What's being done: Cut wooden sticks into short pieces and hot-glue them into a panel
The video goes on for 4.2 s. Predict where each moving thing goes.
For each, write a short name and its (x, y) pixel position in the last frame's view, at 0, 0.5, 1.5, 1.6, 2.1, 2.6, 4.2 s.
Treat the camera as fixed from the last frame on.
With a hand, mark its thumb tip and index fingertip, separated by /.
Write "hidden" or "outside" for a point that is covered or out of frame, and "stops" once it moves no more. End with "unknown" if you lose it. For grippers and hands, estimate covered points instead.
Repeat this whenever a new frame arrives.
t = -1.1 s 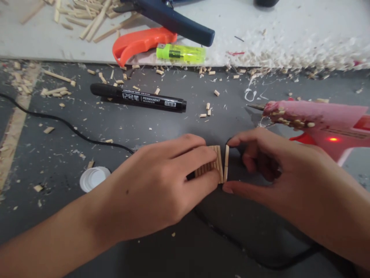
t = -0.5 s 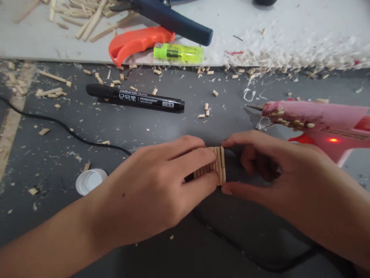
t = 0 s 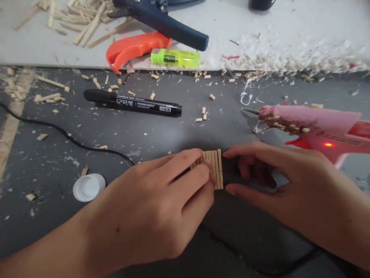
wooden stick panel: (208, 168) (208, 167) (207, 165) (207, 166) (208, 169) (214, 182) (143, 136)
short wooden stick: (220, 169) (221, 169) (220, 170) (220, 170) (220, 170) (238, 188) hidden
dark blue cutting pliers: (154, 15) (154, 15) (154, 15) (154, 15) (154, 15) (154, 15) outside
left hand: (208, 194)/(211, 183) (210, 195)/(210, 190) (214, 196)/(214, 187) (215, 192)/(214, 188) (209, 198)/(209, 189) (228, 199)/(214, 124) (113, 73)/(200, 109)
right hand: (235, 181)/(227, 162) (231, 182)/(225, 156) (227, 178)/(219, 154) (228, 179)/(221, 156) (226, 184)/(220, 153) (242, 192)/(241, 169) outside

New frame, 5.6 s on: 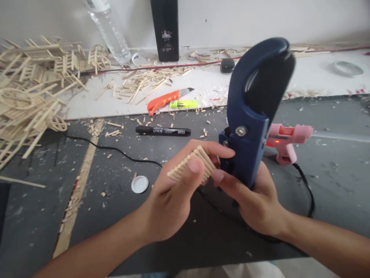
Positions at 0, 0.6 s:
wooden stick panel: (193, 167) (178, 146)
dark blue cutting pliers: (252, 120) (227, 127)
left hand: (199, 155)/(228, 156) (187, 148)/(187, 129)
right hand: (209, 170)/(215, 179) (211, 157)/(214, 151)

